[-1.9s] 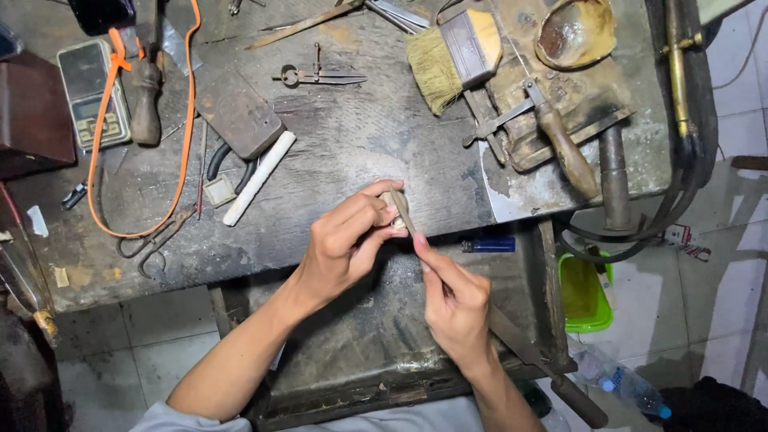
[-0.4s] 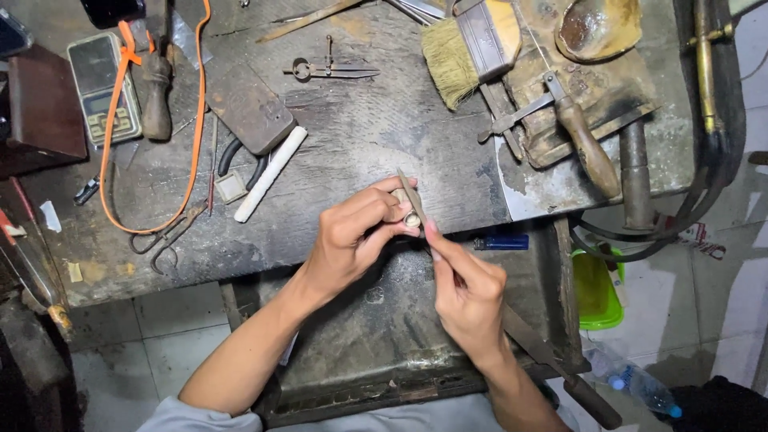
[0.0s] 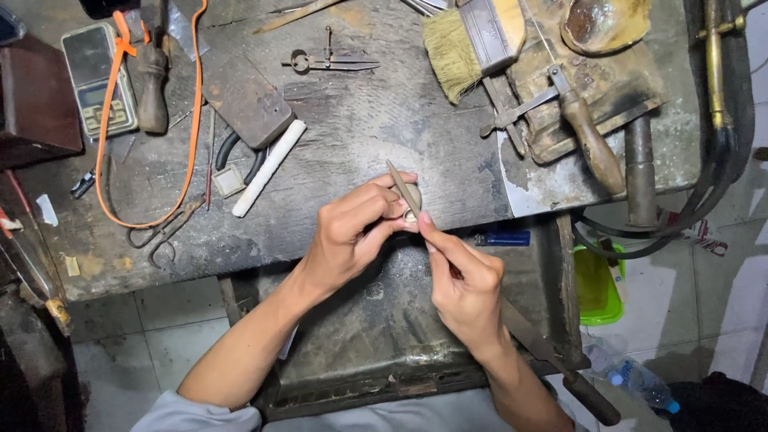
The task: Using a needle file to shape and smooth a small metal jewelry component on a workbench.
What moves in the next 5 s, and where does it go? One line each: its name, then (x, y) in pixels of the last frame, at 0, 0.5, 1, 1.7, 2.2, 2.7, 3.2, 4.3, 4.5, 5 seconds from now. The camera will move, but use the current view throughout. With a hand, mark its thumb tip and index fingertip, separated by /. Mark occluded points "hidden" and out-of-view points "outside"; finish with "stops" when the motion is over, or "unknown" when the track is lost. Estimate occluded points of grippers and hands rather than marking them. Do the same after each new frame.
red-handled needle file: (415, 209) (423, 225) (427, 235) (419, 208) (424, 215) (459, 219) (437, 233) (420, 205) (431, 231) (428, 227)
left hand: (412, 220)/(400, 218) (413, 218)/(402, 221) (419, 222)/(406, 224) (420, 221)/(407, 223) (414, 220)/(413, 219) (410, 211)/(423, 196) (421, 215)/(428, 200) (413, 214)/(428, 211) stops
right hand: (436, 244)/(422, 219) (438, 259)/(429, 235) (446, 270)/(429, 250) (438, 242)/(421, 227) (441, 247)/(429, 223) (467, 246)/(469, 220) (459, 264)/(449, 239) (439, 242)/(422, 225) (449, 267)/(434, 249) (441, 263)/(434, 241)

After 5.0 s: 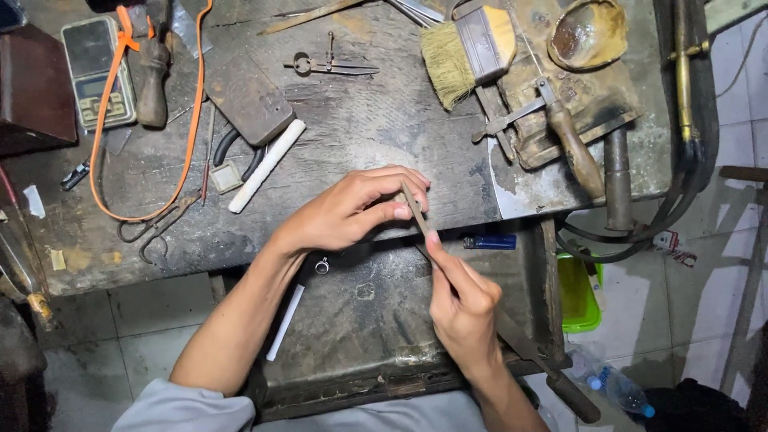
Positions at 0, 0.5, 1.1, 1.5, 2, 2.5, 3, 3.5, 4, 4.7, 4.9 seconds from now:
red-handled needle file: (424, 227) (422, 216) (412, 198) (415, 203) (413, 202) (413, 198) (417, 208) (417, 210) (422, 222) (425, 218) (419, 209)
right hand: (435, 262)/(429, 240) (434, 251)/(427, 227) (432, 236)/(415, 220) (430, 238)/(422, 215) (429, 236)/(419, 212) (434, 239)/(418, 220) (434, 245)/(419, 229) (435, 247)/(419, 228) (434, 259)/(430, 234) (438, 252)/(431, 228) (436, 252)/(423, 231)

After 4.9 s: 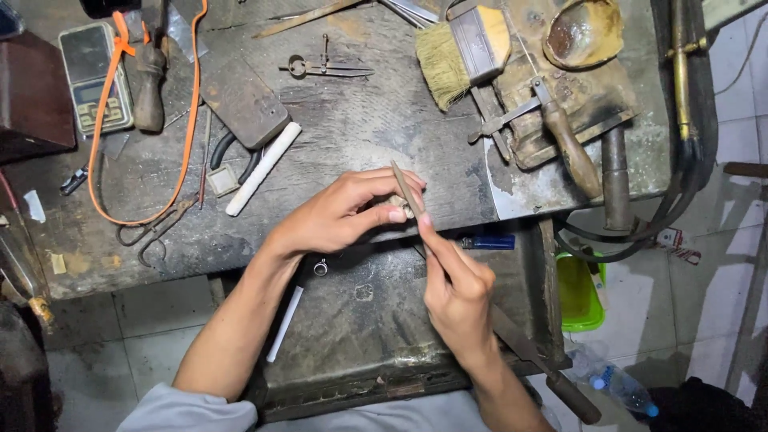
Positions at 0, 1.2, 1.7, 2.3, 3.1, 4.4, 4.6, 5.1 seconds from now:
red-handled needle file: (416, 210) (441, 235) (430, 243) (413, 204) (424, 226) (428, 237) (423, 221) (418, 210)
right hand: (434, 253)/(421, 233) (455, 269)/(456, 250) (448, 274)/(439, 251) (434, 237)/(416, 220) (440, 255)/(424, 238) (443, 268)/(438, 244) (441, 250)/(428, 232) (437, 245)/(422, 226)

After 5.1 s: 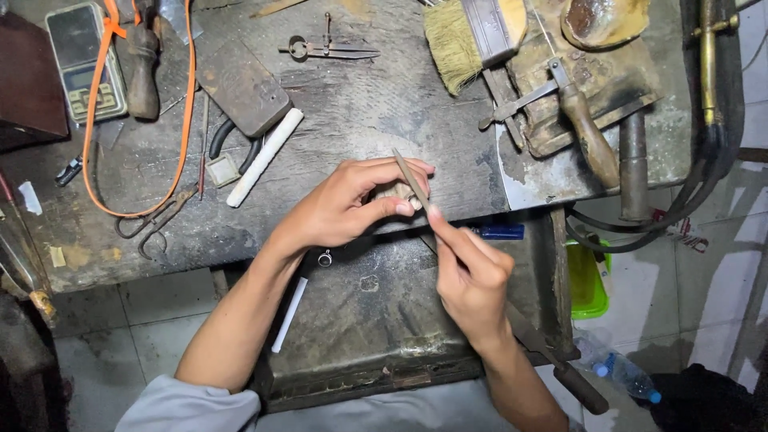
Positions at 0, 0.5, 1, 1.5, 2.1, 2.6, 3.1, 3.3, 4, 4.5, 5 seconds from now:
red-handled needle file: (424, 200) (418, 198) (417, 194) (416, 192) (425, 215) (426, 224) (429, 233) (421, 203) (424, 217) stops
right hand: (443, 236)/(428, 217) (437, 232)/(421, 215) (434, 229)/(424, 206) (435, 226)/(423, 205) (442, 255)/(427, 235) (442, 260)/(428, 240) (443, 266)/(437, 245) (436, 236)/(428, 215) (436, 254)/(434, 232) (442, 259)/(430, 238) (442, 258)/(427, 237)

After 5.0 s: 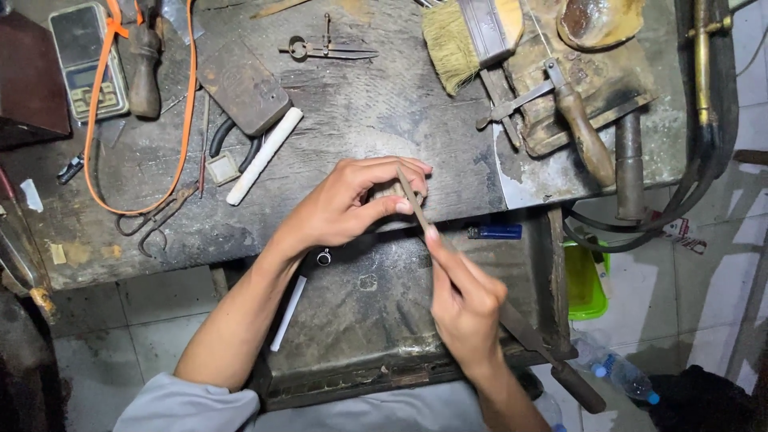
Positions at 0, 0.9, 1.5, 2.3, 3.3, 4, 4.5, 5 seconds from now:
small silver ring: (413, 204) (414, 202) (414, 203) (412, 203) (414, 204) (391, 194) (379, 182) (379, 179)
red-handled needle file: (422, 220) (415, 191) (425, 220) (415, 186) (420, 191) (447, 182) (426, 180) (426, 180)
left hand: (412, 207)/(421, 196) (414, 205)/(424, 193) (414, 202)/(421, 197) (411, 205)/(422, 198) (413, 207)/(424, 196) (397, 207)/(394, 181) (381, 196)/(371, 170) (382, 189)/(378, 168)
right hand: (440, 256)/(426, 235) (428, 228)/(427, 203) (435, 256)/(434, 233) (434, 221)/(418, 208) (439, 226)/(422, 210) (456, 211)/(452, 196) (380, 368)/(435, 396) (549, 226)/(551, 194)

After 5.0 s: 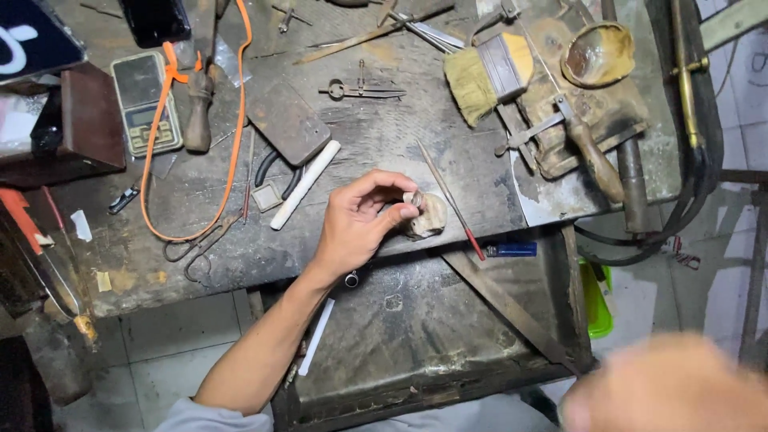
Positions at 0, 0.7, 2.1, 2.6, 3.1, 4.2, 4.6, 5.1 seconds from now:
small silver ring: (414, 199) (408, 199) (419, 219) (423, 186) (431, 190) (440, 205) stops
red-handled needle file: (450, 200) (450, 200) (450, 200) (452, 203) (489, 247) (451, 231) (464, 253) (466, 252)
wide yellow paintbrush: (491, 76) (467, 74) (541, 172) (541, 146) stops
left hand: (417, 208)/(412, 189) (412, 213)/(395, 164) (427, 228)/(424, 229) (423, 190)/(423, 169) (430, 194)/(431, 177) (437, 206)/(424, 162) stops
right hand: (588, 228)/(587, 202) (479, 98)/(463, 20) (539, 170)/(569, 151) (463, 233)/(471, 221) (501, 270)/(499, 248) (465, 250)/(463, 240) (476, 268)/(469, 254) (482, 270)/(474, 256)

